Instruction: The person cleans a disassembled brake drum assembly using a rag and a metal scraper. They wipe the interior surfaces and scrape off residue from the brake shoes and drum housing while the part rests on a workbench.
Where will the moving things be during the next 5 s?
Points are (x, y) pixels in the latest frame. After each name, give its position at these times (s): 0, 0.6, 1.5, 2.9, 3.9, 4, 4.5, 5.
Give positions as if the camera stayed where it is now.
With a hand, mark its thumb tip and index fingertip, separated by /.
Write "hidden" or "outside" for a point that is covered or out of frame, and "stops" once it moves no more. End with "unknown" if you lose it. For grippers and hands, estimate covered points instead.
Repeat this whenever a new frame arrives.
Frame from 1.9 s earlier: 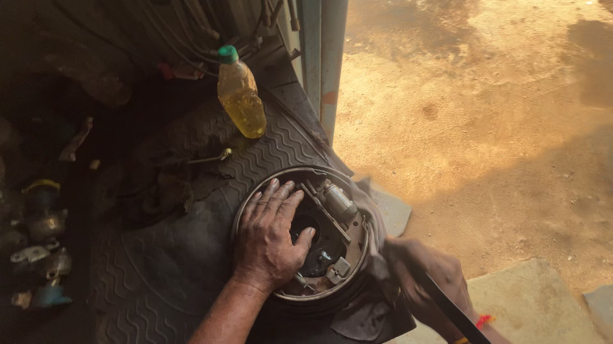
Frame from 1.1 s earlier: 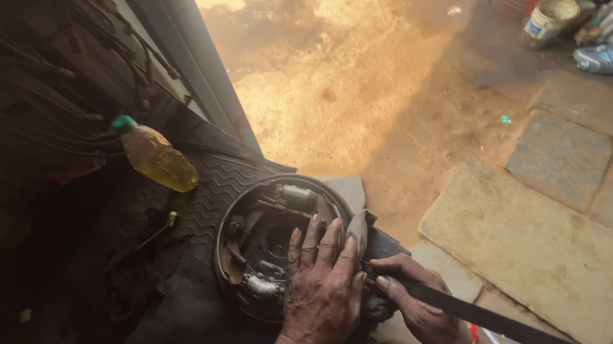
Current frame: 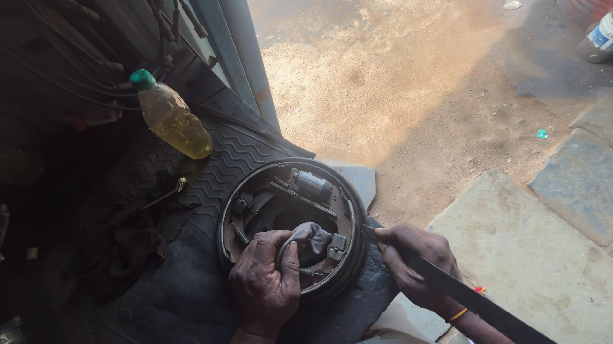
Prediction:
round brake drum assembly: (292, 230) (284, 234) (269, 252) (269, 252) (292, 239) (290, 240) (294, 236) (294, 234)
dirty grey rag: (306, 241) (301, 242) (307, 300) (283, 321) (250, 191) (248, 192) stops
long flat metal scraper blade: (458, 291) (429, 333) (446, 328) (509, 312) (412, 152) (403, 151) (413, 150) (407, 144)
left hand: (292, 244)/(287, 235) (294, 243)/(288, 235) (318, 318)/(319, 299) (278, 326)/(274, 314) (248, 196)/(239, 189) stops
right hand: (383, 243)/(381, 236) (373, 262)/(372, 249) (363, 246)/(360, 230) (429, 249)/(428, 230) (370, 149)/(359, 132) (349, 151)/(337, 144) (340, 165)/(325, 175) (323, 166)/(319, 169)

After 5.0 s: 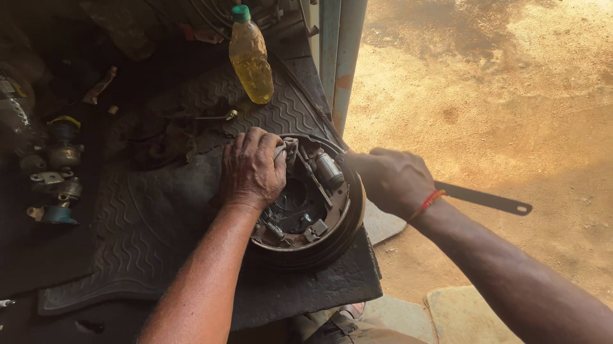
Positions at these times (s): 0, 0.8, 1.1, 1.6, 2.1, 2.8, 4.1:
round brake drum assembly: (299, 201) (291, 198) (289, 200) (286, 204) stops
long flat metal scraper blade: (439, 187) (425, 273) (417, 276) (403, 309) (422, 294) (412, 315) (425, 259)
left hand: (282, 155)/(277, 145) (289, 156)/(285, 147) (291, 161)/(288, 151) stops
right hand: (355, 166)/(350, 167) (364, 218)/(354, 199) (367, 214)/(358, 197) (364, 235)/(355, 215) (368, 234)/(353, 211) (354, 251)/(344, 230) (370, 204)/(364, 186)

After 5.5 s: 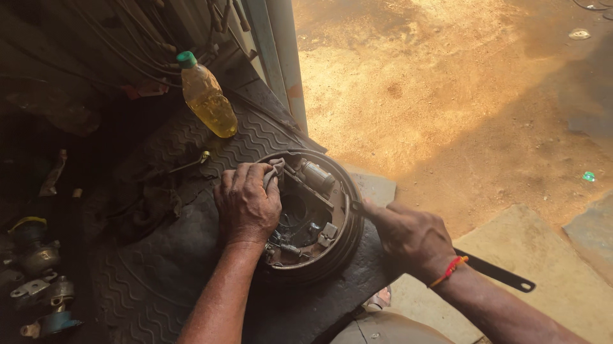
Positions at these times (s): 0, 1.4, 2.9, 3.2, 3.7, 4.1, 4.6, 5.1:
round brake drum assembly: (296, 216) (293, 214) (284, 219) stops
dirty grey rag: (274, 171) (253, 239) (270, 204) (270, 211) (273, 216) (271, 219) stops
long flat metal scraper blade: (444, 248) (385, 185) (424, 229) (420, 239) (419, 271) (410, 272) (409, 296) (403, 298)
left hand: (276, 179)/(270, 170) (236, 201)/(225, 207) (282, 169)/(268, 152) (283, 171)/(269, 154) (283, 172)/(270, 158) (282, 172)/(269, 157) (284, 176)/(268, 155) (282, 178)/(268, 155)
right hand: (378, 217)/(358, 203) (323, 177)/(335, 177) (347, 205)/(343, 201) (348, 208)/(343, 203) (345, 222)/(340, 213) (346, 222)/(343, 216) (344, 242)/(344, 239) (336, 242)/(335, 231)

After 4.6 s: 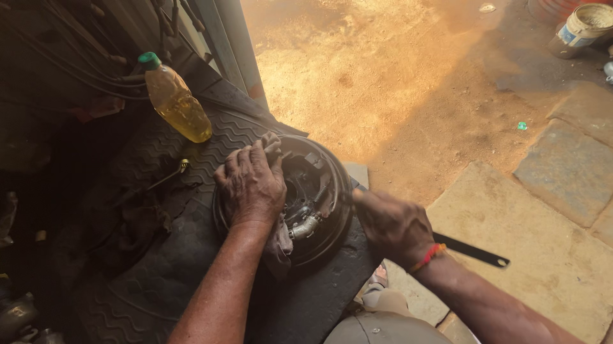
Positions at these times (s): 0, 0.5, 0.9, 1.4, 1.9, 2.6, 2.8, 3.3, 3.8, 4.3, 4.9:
round brake drum assembly: (284, 201) (283, 200) (281, 199) (282, 197) (282, 199) (286, 191) (286, 191) (296, 193) (292, 193) (295, 191) (292, 199)
dirty grey rag: (277, 205) (276, 207) (275, 207) (277, 207) (277, 209) (372, 169) (391, 172) (351, 157) (350, 156) (301, 132) (329, 147)
long flat metal scraper blade: (428, 235) (426, 235) (426, 238) (422, 235) (421, 243) (410, 214) (416, 164) (342, 127) (398, 159) (352, 126) (374, 142)
left hand: (280, 157)/(258, 140) (278, 160)/(259, 141) (278, 162)/(256, 140) (278, 159)/(258, 139) (278, 160)/(258, 140) (393, 174)/(370, 151) (414, 194)/(362, 156) (305, 183)/(265, 163) (299, 179)/(263, 164) (297, 175)/(265, 160) (293, 183)/(264, 166)
right hand: (355, 203)/(354, 202) (350, 203)/(346, 194) (350, 209)/(343, 202) (348, 212)/(348, 208) (351, 216)/(348, 209) (378, 183)/(366, 166) (388, 135)/(379, 136) (285, 125)/(291, 127) (356, 174)/(341, 165) (296, 142)/(290, 134) (321, 150)/(309, 147)

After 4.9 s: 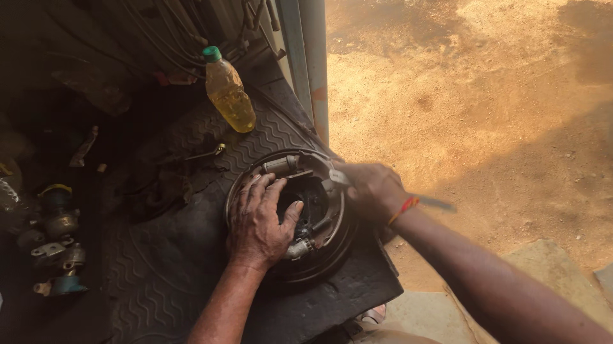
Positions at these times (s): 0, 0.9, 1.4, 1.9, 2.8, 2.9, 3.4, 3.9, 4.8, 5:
round brake drum assembly: (292, 218) (275, 212) (276, 212) (280, 209) (280, 209) (280, 209) (286, 205) (292, 210) (302, 211) (302, 212)
dirty grey rag: (347, 182) (347, 247) (338, 255) (305, 271) (207, 175) (205, 167) (257, 147) (223, 175) (291, 161) (290, 158)
long flat metal scraper blade: (393, 193) (362, 286) (331, 311) (388, 316) (387, 311) (383, 308) (377, 255) (409, 233) (422, 183) (429, 208)
left hand: (297, 205)/(279, 179) (297, 215)/(292, 192) (297, 217)/(298, 197) (295, 282)/(307, 252) (196, 180)/(202, 172) (205, 154)/(204, 150) (268, 159)/(258, 161) (233, 180)/(228, 183) (287, 174)/(283, 166) (282, 171)/(278, 164)
right hand: (338, 182)/(329, 175) (315, 262)/(314, 245) (319, 277)/(312, 268) (426, 255)/(415, 251) (358, 260)/(382, 260) (326, 260)/(359, 270) (332, 210)/(340, 225) (390, 184)/(389, 201) (355, 166)/(357, 165) (360, 187)/(367, 189)

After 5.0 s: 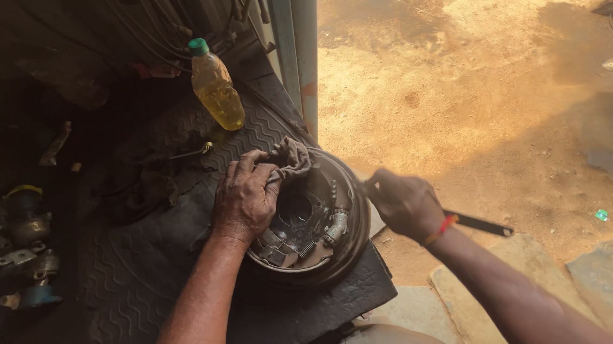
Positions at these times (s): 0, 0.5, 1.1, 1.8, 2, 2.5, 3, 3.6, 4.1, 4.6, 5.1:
round brake drum assembly: (302, 217) (301, 213) (294, 211) (290, 214) (291, 211) (288, 206) (292, 210) (289, 210) (293, 214) stops
long flat metal scraper blade: (435, 212) (442, 240) (425, 252) (410, 300) (403, 297) (390, 310) (383, 335) (397, 309) (386, 336) (387, 314) (395, 320)
right hand: (363, 190)/(370, 192) (373, 202)/(382, 210) (361, 209)/(372, 219) (355, 228)/(363, 238) (353, 235)/(361, 245) (347, 240)/(351, 248) (334, 256)/(343, 259) (349, 237)/(356, 243) (333, 266)/(341, 264) (339, 253)/(342, 255) (347, 254)/(351, 255)

